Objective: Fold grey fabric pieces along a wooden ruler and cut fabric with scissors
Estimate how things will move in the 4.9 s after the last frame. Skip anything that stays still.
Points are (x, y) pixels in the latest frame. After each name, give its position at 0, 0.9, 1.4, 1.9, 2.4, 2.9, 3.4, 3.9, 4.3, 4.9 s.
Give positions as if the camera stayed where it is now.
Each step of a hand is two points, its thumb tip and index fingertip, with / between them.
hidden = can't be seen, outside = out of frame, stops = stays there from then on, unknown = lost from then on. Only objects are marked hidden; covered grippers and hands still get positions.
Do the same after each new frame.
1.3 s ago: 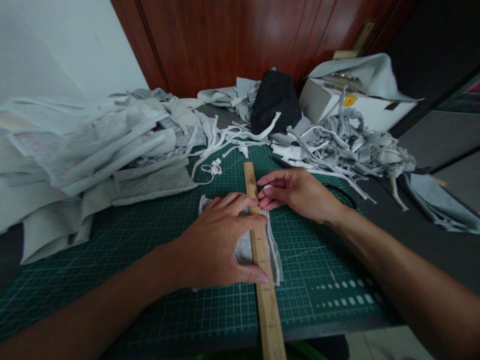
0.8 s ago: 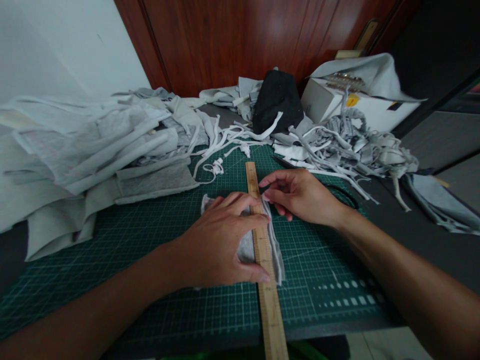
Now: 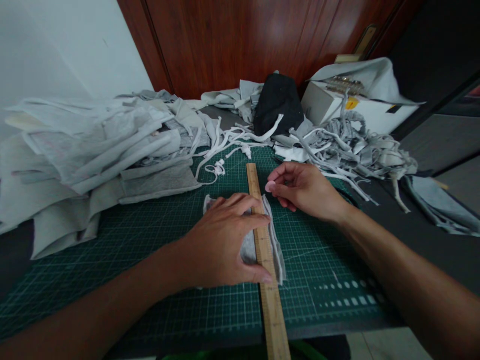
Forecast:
pink tailor's chalk: (270, 187) (264, 199) (263, 197) (264, 212) (265, 214) (271, 245) (278, 279) (275, 251) (276, 261) (272, 245)
left hand: (273, 288)/(272, 226) (273, 287)/(266, 223) (273, 287)/(267, 225) (273, 286)/(264, 227) (274, 285)/(264, 229) (271, 285)/(264, 234) (274, 287)/(267, 227) (271, 285)/(264, 235) stops
right hand: (264, 189)/(270, 183) (265, 200)/(263, 197) (267, 197)/(263, 195) (267, 213)/(265, 212) (267, 216)/(266, 215) (279, 247)/(275, 250) (287, 278)/(283, 285) (275, 252)/(275, 251) (279, 261)/(279, 267) (279, 244)/(273, 246)

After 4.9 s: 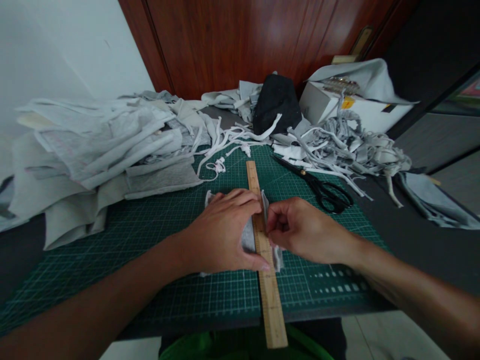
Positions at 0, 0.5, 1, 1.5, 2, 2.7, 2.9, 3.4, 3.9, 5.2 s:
wooden ruler: (263, 245) (263, 245) (263, 245) (263, 245) (263, 245) (254, 245) (253, 243) (227, 223) (184, 181) (169, 183)
small grey fabric piece: (245, 233) (245, 233) (245, 233) (245, 233) (245, 233) (239, 232) (239, 230) (230, 221) (249, 204) (219, 178)
pink tailor's chalk: (270, 237) (264, 205) (262, 190) (269, 235) (276, 270) (274, 178) (261, 200) hidden hidden hidden
left hand: (268, 272)/(262, 226) (271, 275)/(264, 222) (272, 276)/(265, 218) (268, 274)/(262, 224) (269, 275)/(264, 219) (264, 249)/(265, 217) (258, 238)/(263, 199) (235, 229)/(256, 196) (202, 175)/(205, 159) (245, 177)/(235, 156)
right hand: (276, 236)/(271, 237) (267, 205)/(263, 204) (265, 189)/(262, 188) (273, 232)/(272, 236) (280, 267)/(284, 276) (268, 177)/(280, 190) (252, 204)/(271, 210) (264, 205)/(265, 207) (265, 180)/(270, 176) (248, 171)/(257, 174)

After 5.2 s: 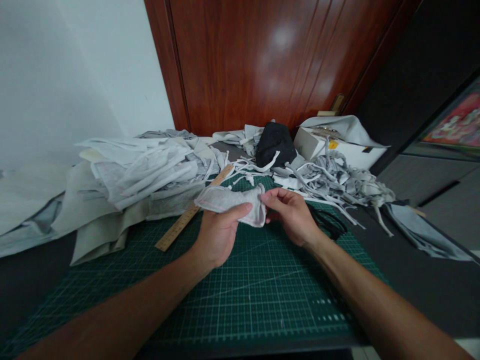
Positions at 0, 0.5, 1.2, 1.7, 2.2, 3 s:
left hand: (256, 203)/(247, 186) (259, 208)/(245, 184) (266, 215)/(262, 201) (257, 202)/(257, 195) (263, 215)/(254, 204) (268, 218)/(255, 197)
right hand: (258, 198)/(264, 201) (261, 203)/(265, 198) (261, 200)/(264, 202) (262, 203)/(264, 198) (265, 206)/(269, 211) (330, 229)/(313, 204)

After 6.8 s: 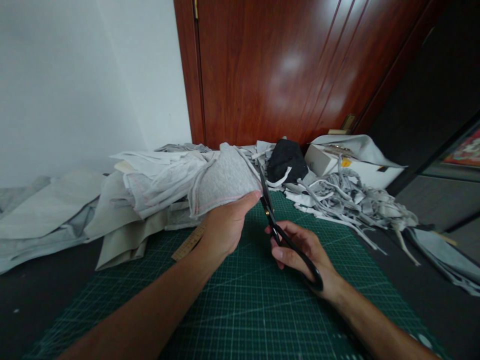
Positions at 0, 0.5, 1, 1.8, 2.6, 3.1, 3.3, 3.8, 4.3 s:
right hand: (268, 254)/(268, 236) (265, 252)/(268, 239) (265, 255)/(269, 239) (271, 252)/(272, 237) (268, 263)/(271, 248) (268, 265)/(270, 248) stops

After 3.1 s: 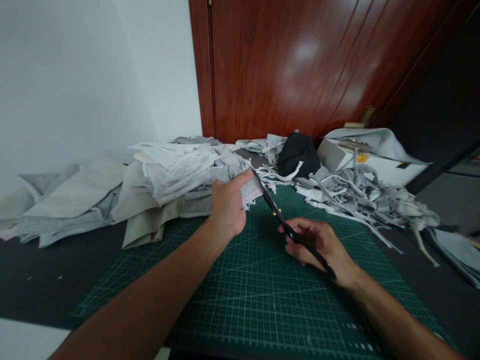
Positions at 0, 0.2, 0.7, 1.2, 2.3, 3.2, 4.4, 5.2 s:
small grey fabric piece: (238, 178) (237, 178) (232, 172) (231, 171) (226, 170) (226, 169) (234, 170) (234, 168)
left hand: (260, 169)/(250, 169) (251, 170)/(244, 169) (254, 164)/(242, 163) (252, 164)/(243, 163) (250, 163)/(245, 164) (248, 162)/(244, 164) (265, 178)/(256, 176) (260, 172)/(249, 168)

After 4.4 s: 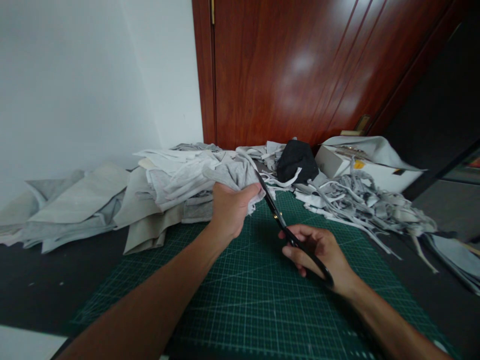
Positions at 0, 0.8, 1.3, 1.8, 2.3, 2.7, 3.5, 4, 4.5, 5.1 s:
left hand: (265, 184)/(256, 183) (260, 179)/(249, 175) (258, 180)/(247, 174) (258, 180)/(249, 174) (258, 181)/(247, 175) (257, 180)/(248, 178) (262, 182)/(256, 180) (265, 184)/(255, 181) (266, 184)/(253, 175) (264, 183)/(249, 167)

